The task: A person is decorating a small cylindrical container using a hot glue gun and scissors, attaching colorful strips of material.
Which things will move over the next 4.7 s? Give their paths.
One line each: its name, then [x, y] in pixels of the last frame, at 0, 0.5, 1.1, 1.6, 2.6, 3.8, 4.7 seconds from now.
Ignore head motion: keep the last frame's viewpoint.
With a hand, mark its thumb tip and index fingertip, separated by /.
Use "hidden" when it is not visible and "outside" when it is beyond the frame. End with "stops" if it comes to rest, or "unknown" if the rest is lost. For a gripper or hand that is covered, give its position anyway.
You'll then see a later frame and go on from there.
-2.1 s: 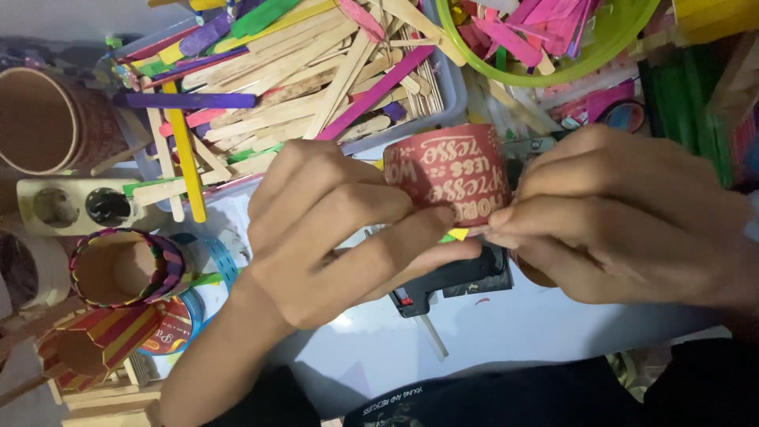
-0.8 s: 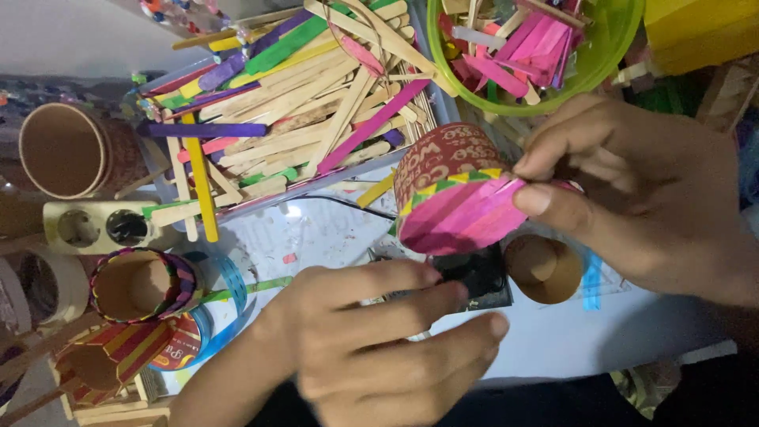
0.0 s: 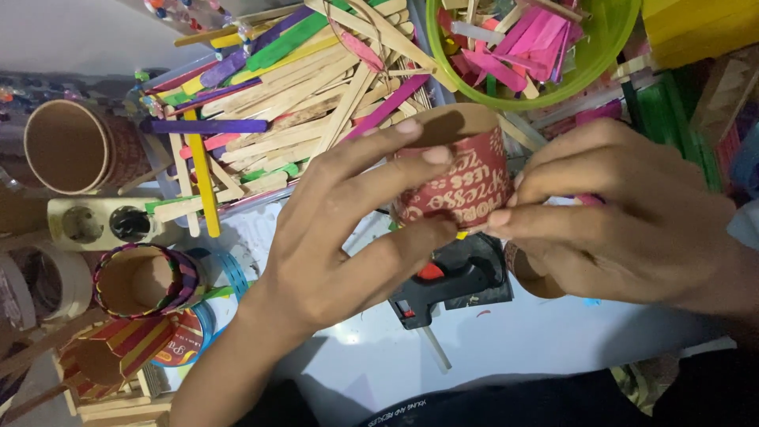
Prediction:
red printed paper cup with pink base: [451, 170] [451, 170] [343, 101] [334, 124] stops
green craft stick: hidden hidden [409, 199] [409, 199] [444, 260] [431, 229] [425, 184]
black-handled scissors: [569, 154] [569, 154] [569, 154] [569, 154] [569, 154] [617, 197] [523, 217]
left hand: [453, 222]/[440, 216] [430, 214]/[415, 144] [314, 111]/[340, 73] [231, 194]/[334, 87] [440, 280]/[458, 256] [423, 247]/[439, 201] [415, 205]/[432, 139]
right hand: [506, 246]/[493, 222] [508, 212]/[509, 186] [495, 210]/[515, 178] [446, 232]/[502, 213] [463, 260]/[458, 257] [639, 282]/[627, 180] [513, 281]/[526, 162]

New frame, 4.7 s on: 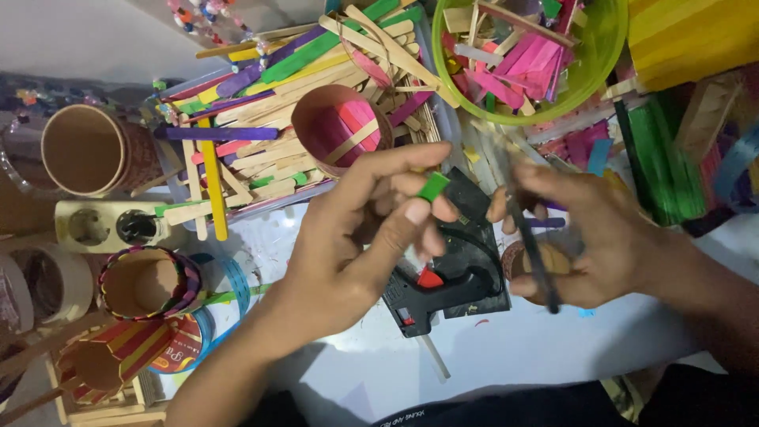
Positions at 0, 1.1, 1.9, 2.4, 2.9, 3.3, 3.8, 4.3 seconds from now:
green craft stick: [431, 191] [494, 173] [506, 187] [509, 188] [494, 196] [507, 192] [509, 194] [510, 198]
black-handled scissors: [522, 225] [533, 227] [539, 232] stops
left hand: [423, 209]/[439, 149] [495, 190]/[492, 180] [502, 207]/[506, 181] [505, 206]/[508, 184] [506, 209]/[501, 203] [504, 201]/[506, 183] [506, 203]/[510, 183] [507, 207]/[509, 191]
right hand: [512, 288]/[525, 172] [516, 305]/[515, 164] [546, 319]/[543, 178] [540, 311]/[540, 172] [537, 318]/[542, 182] [537, 308]/[542, 174] [534, 306]/[544, 172] [536, 315]/[544, 183]

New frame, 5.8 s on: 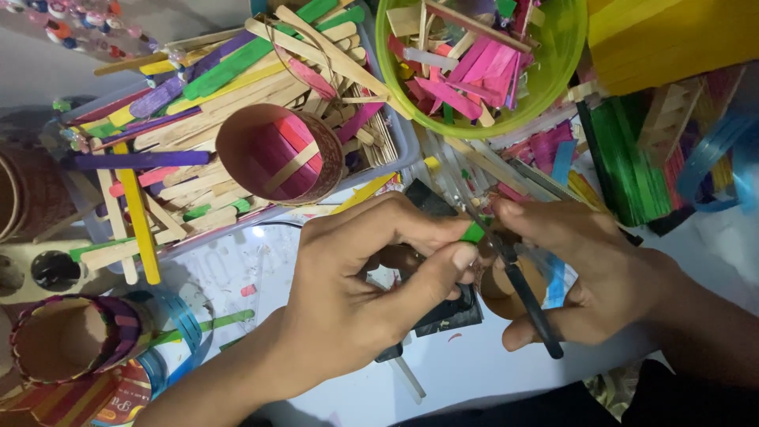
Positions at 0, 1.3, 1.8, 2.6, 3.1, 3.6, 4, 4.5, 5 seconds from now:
green craft stick: [473, 232] [476, 233] [477, 236] [472, 242] [474, 236] [421, 242] [397, 244] [396, 250] [382, 256]
black-handled scissors: [508, 257] [507, 259] [507, 259] [495, 246] [524, 248] [615, 207] [551, 186] [537, 183] [537, 183]
small black sandpaper piece: [426, 198] [426, 198] [426, 198] [426, 198] [426, 198] [426, 198] [426, 198] [426, 213] [430, 267]
left hand: [463, 254]/[468, 234] [463, 255]/[466, 230] [466, 258]/[468, 232] [463, 250]/[460, 247] [459, 249]/[461, 230] [348, 308]/[402, 269] [338, 279]/[389, 239] [376, 266]/[401, 238] [328, 289]/[394, 245]
right hand: [508, 344]/[508, 203] [510, 344]/[504, 208] [502, 344]/[506, 207] [493, 335]/[505, 212] [501, 330]/[512, 219] [612, 253]/[604, 193] [592, 233]/[562, 170] [463, 232]/[447, 223] [485, 303]/[468, 298]

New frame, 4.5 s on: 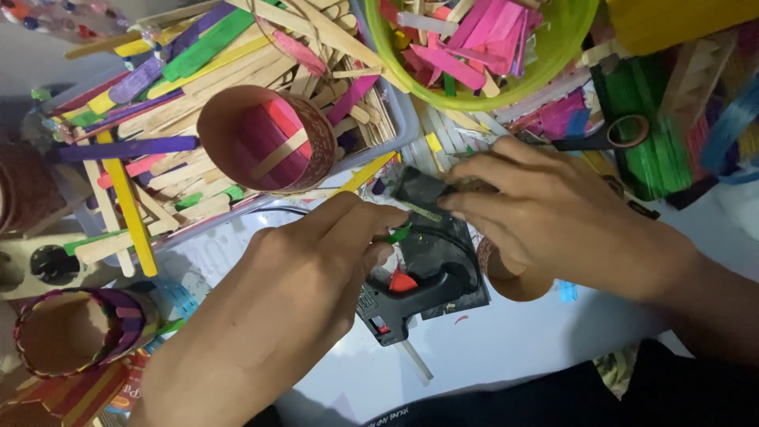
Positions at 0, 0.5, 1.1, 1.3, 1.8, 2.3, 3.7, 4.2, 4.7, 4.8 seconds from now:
green craft stick: [395, 235] [379, 241] [345, 249] [348, 248] [364, 254] hidden [458, 235] stops
small black sandpaper piece: [423, 195] [430, 252] [443, 258] stops
left hand: [373, 252]/[399, 221] [324, 277]/[391, 229] [341, 267]/[352, 237] [340, 265]/[347, 242] [344, 264]/[347, 252] [329, 286]/[356, 270] [445, 244]/[442, 233] stops
right hand: [467, 212]/[449, 203] [491, 286]/[473, 281] [404, 180]/[409, 180] [401, 175]/[424, 191] [405, 174]/[419, 191] [448, 214]/[449, 215] [470, 242]/[461, 226] [483, 242]/[472, 213] [482, 251]/[472, 215] [477, 246]/[463, 229]

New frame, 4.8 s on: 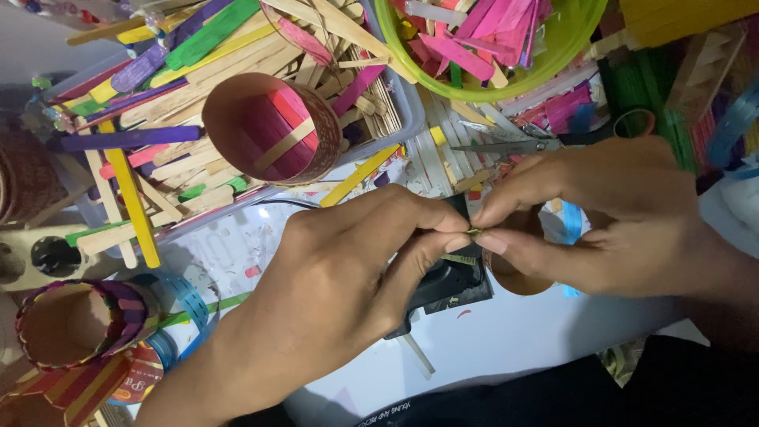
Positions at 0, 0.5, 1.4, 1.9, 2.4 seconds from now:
green craft stick: [468, 231] [468, 235] [474, 241] [477, 239] [487, 235]
left hand: [455, 242]/[455, 228] [452, 246]/[456, 237] [459, 248]/[460, 244] [457, 245]/[459, 241] [465, 252]/[467, 240]
right hand: [483, 240]/[468, 223] [488, 241]/[482, 215] [491, 248]/[482, 218] [500, 237]/[491, 207] [500, 240]/[484, 225]

